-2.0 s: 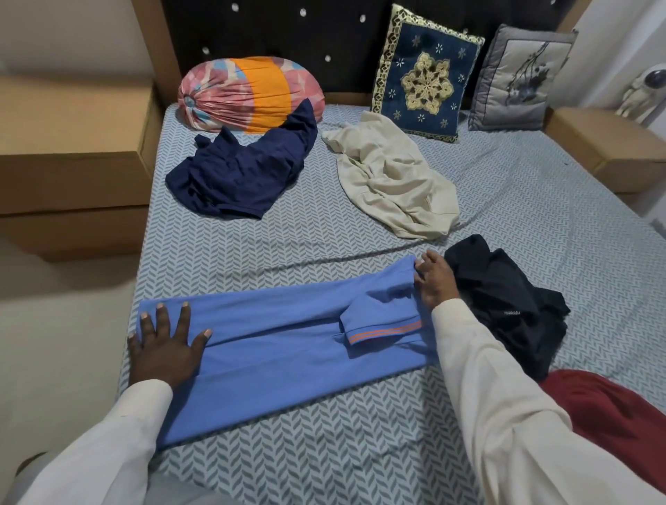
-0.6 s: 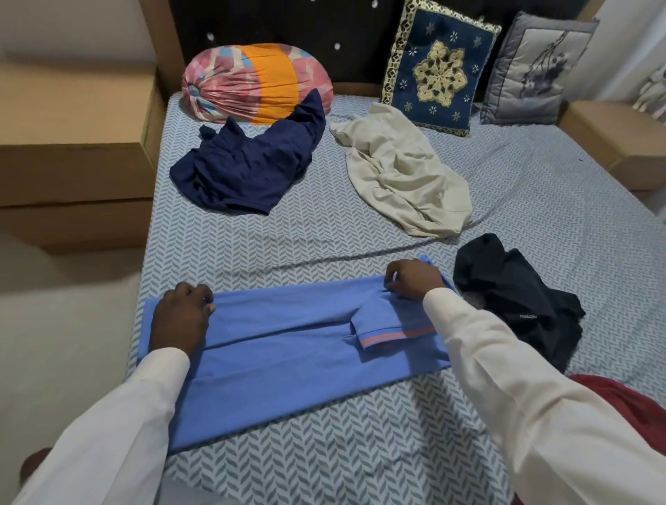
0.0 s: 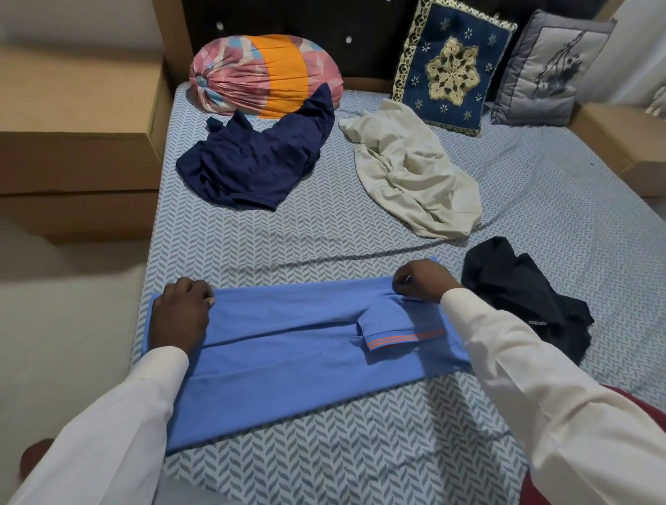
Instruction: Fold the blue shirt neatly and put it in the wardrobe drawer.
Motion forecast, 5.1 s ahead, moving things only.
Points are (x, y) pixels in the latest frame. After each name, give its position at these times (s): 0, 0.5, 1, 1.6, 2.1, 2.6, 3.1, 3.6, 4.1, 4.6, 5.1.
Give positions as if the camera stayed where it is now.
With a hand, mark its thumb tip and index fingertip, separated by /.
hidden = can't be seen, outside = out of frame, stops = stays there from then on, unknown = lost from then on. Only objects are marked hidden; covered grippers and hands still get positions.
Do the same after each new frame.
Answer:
light blue polo shirt: (307, 346) (307, 346) (307, 341) (308, 345) (315, 347) (333, 346) (323, 353) (325, 351) (326, 337) (343, 340) (351, 335)
left hand: (203, 304)/(203, 304) (194, 309)/(197, 306) (227, 303)/(210, 286) (223, 321)/(196, 297) (193, 379)/(159, 356) (154, 425)/(129, 424) (142, 416)/(138, 415) (148, 415)/(136, 419) (162, 416)/(145, 418) (178, 409)/(178, 389) (223, 401)/(219, 402)
right hand: (400, 288)/(401, 290) (398, 278)/(404, 276) (369, 291)/(373, 281) (402, 288)/(417, 276) (384, 335)/(392, 308) (221, 360)/(219, 342) (163, 386)/(168, 385) (165, 357)/(165, 357) (127, 365)/(147, 334) (184, 320)/(185, 320) (210, 323)/(200, 292)

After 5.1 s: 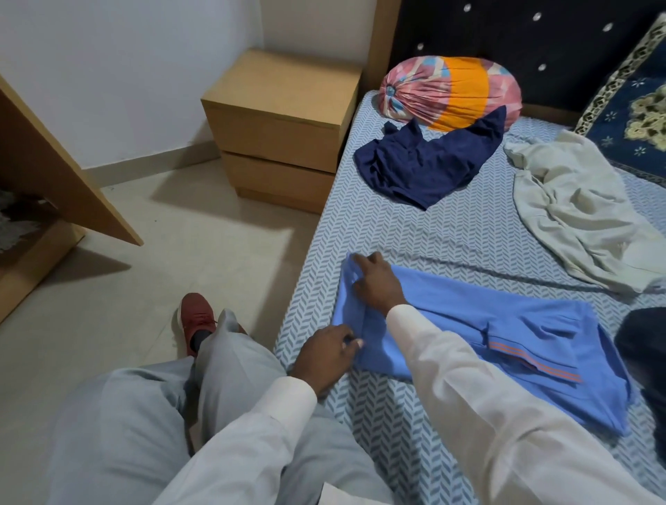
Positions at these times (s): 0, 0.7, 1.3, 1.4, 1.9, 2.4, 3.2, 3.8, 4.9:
light blue polo shirt: (484, 335) (482, 329) (484, 332) (486, 329) (478, 331) (417, 310) (455, 333) (458, 337) (371, 304)
left hand: (359, 343)/(353, 344) (351, 349)/(343, 339) (348, 345)/(355, 321) (350, 346)/(355, 320) (355, 341)/(350, 337) (274, 300)/(266, 298) (370, 370)/(407, 340) (411, 354)/(384, 310) (392, 323)/(372, 286)
right hand: (357, 282)/(356, 255) (368, 273)/(378, 245) (359, 278)/(352, 276) (365, 266)/(361, 264) (345, 290)/(354, 294) (296, 252)/(296, 253) (509, 345)/(506, 300) (515, 377)/(518, 328) (430, 290)/(440, 286)

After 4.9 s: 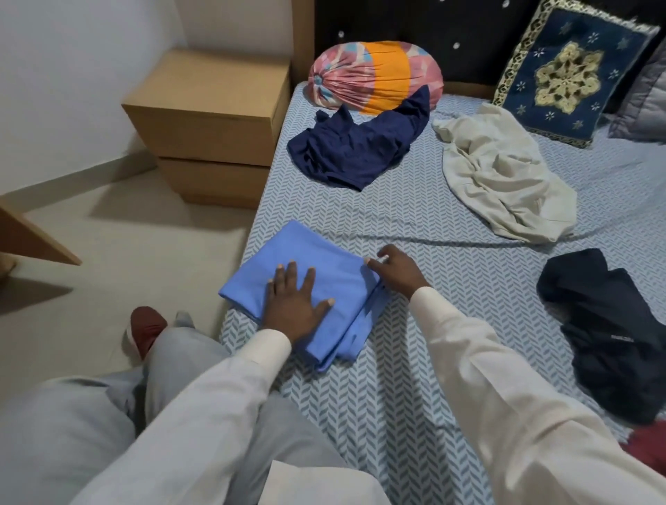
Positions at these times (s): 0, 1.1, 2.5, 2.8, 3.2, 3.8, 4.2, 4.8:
light blue polo shirt: (310, 286) (309, 287) (354, 309) (354, 309) (353, 312) (349, 308) stops
left hand: (329, 300)/(309, 268) (324, 354)/(326, 339) (314, 281)/(296, 300) (308, 365)/(301, 363) (325, 321)/(325, 297) (328, 250)/(313, 261) (320, 247)/(315, 256) (313, 238)/(313, 241)
right hand: (365, 265)/(376, 260) (392, 286)/(372, 277) (396, 284)/(417, 300) (397, 367)/(401, 367) (349, 276)/(373, 271) (334, 297)/(327, 291) (369, 277)/(382, 268) (343, 288)/(347, 288)

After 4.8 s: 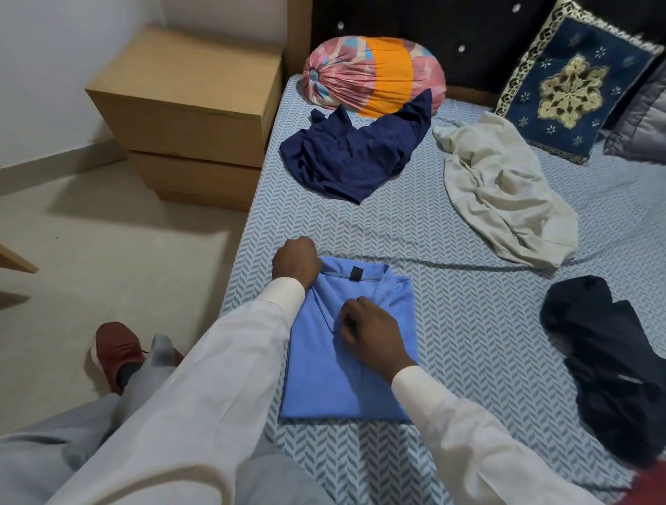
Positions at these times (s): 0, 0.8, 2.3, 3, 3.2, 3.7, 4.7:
left hand: (310, 261)/(309, 263) (308, 277)/(303, 289) (305, 301)/(295, 293) (315, 367)/(298, 337) (338, 352)/(322, 315) (308, 321)/(284, 305) (314, 325)/(309, 292)
right hand: (343, 320)/(348, 320) (332, 260)/(331, 265) (401, 300)/(402, 291) (396, 368)/(408, 346) (356, 373)/(356, 353) (396, 323)/(411, 304) (395, 334)/(392, 302)

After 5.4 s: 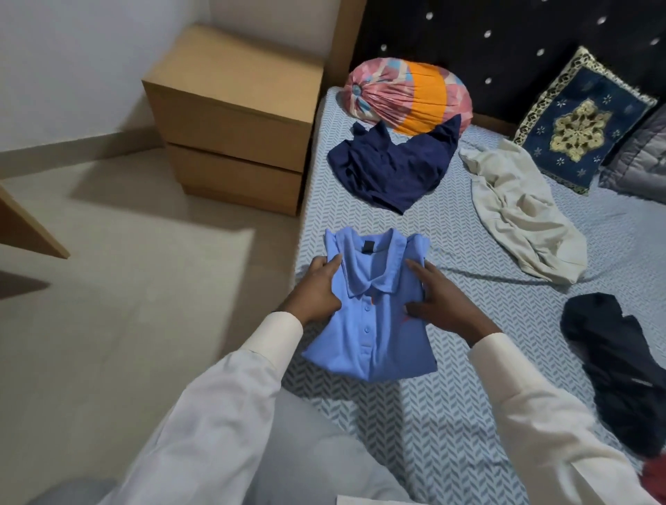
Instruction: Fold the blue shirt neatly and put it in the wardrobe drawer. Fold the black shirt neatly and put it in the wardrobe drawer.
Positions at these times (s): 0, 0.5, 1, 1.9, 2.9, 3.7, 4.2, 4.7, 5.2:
light blue polo shirt: (370, 307) (238, 204) hidden hidden hidden hidden hidden hidden hidden
left hand: (332, 301)/(336, 255) (181, 221)/(210, 144) unknown
right hand: (409, 308)/(411, 260) (325, 237)/(318, 159) outside unknown

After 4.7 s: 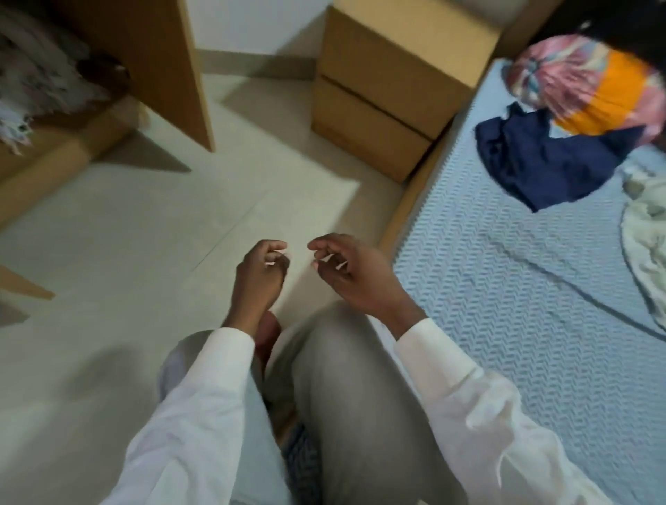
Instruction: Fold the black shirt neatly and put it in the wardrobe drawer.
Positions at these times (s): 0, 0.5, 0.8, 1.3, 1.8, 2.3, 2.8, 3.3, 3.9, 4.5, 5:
black shirt: hidden outside outside outside outside (553, 434) (627, 360) (582, 390) (542, 321) (585, 348) (549, 327)
left hand: (286, 260)/(290, 250) (513, 362)/(516, 351) (561, 428)/(572, 397) (552, 432)/(561, 398) (556, 415)/(548, 414) (482, 383)/(497, 365) (629, 269)/(645, 202) (497, 394)/(502, 396) (478, 390)/(482, 329) (464, 260)/(462, 256) (472, 324)/(424, 303)
right hand: (317, 264)/(311, 249) (563, 416)/(561, 399) (644, 479)/(647, 460) outside (557, 479)/(538, 454) (552, 412)/(536, 366) outside (562, 407)/(545, 384) (590, 397)/(597, 375) outside (593, 395)/(595, 389)

